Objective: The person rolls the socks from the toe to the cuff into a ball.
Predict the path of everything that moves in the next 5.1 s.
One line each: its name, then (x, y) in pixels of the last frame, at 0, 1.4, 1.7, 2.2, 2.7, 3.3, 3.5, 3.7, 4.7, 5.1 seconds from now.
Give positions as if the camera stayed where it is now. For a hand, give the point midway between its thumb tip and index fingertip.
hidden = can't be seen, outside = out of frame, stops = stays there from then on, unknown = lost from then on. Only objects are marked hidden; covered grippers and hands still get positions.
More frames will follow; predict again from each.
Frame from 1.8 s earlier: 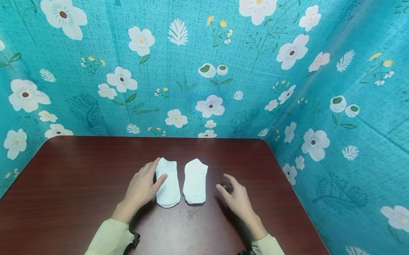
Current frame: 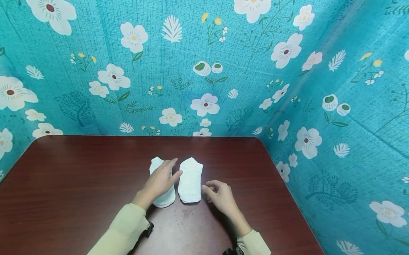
white ankle sock: (190, 181) (190, 181) (190, 181) (191, 183) (191, 183) (189, 182) (189, 182) (189, 182) (184, 179) (179, 178)
left hand: (182, 165) (188, 164) (188, 165) (189, 167) (189, 166) (188, 164) (188, 164) (187, 163) (180, 159) (175, 159)
right hand: (207, 186) (202, 192) (202, 193) (202, 194) (202, 194) (201, 192) (201, 192) (200, 191) (196, 187) (191, 186)

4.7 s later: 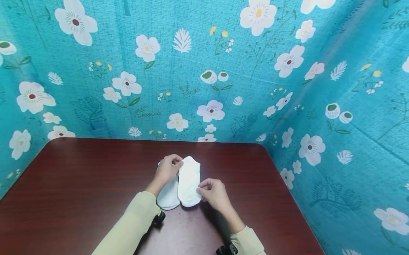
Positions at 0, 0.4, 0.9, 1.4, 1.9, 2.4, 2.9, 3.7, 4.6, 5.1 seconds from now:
white ankle sock: (189, 182) (184, 181) (178, 180) (173, 181) (169, 182) (168, 182) (166, 183) (164, 184) stops
left hand: (186, 162) (181, 162) (174, 161) (168, 162) (165, 162) (164, 164) (163, 163) (161, 163) (159, 166) (160, 167)
right hand: (201, 190) (197, 188) (190, 187) (186, 187) (182, 188) (181, 189) (178, 190) (173, 192) (174, 195) (171, 198)

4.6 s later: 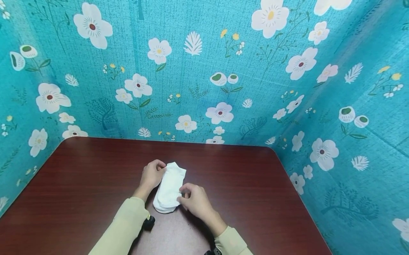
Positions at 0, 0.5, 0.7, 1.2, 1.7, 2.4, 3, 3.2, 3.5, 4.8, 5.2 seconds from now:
white ankle sock: (158, 204) (158, 204) (158, 204) (158, 204) (158, 204) (158, 204) (158, 204) (158, 204) (158, 204) (158, 204) (173, 212)
left hand: (168, 167) (168, 168) (169, 168) (169, 170) (168, 170) (168, 167) (168, 170) (167, 169) (166, 169) (168, 201) (168, 203)
right hand: (182, 196) (179, 199) (177, 201) (177, 206) (184, 204) (184, 200) (182, 207) (182, 207) (184, 204) (183, 206) (182, 208)

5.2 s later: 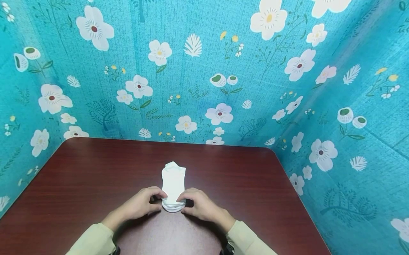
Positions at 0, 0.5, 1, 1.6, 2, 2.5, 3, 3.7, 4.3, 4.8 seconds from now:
white ankle sock: (173, 208) (172, 206) (171, 205) (173, 202) (174, 201) (171, 201) stops
right hand: (182, 207) (182, 206) (181, 204) (181, 202) (179, 204) (178, 200) (177, 198) (176, 197) (175, 196) (177, 201)

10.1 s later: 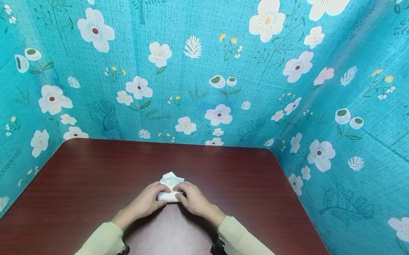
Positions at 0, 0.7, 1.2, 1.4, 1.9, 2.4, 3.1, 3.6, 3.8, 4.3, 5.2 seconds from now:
left hand: (171, 198) (172, 197) (171, 197) (172, 196) (172, 194) (171, 195) (171, 191) (171, 191) (171, 192) (173, 191) (174, 186)

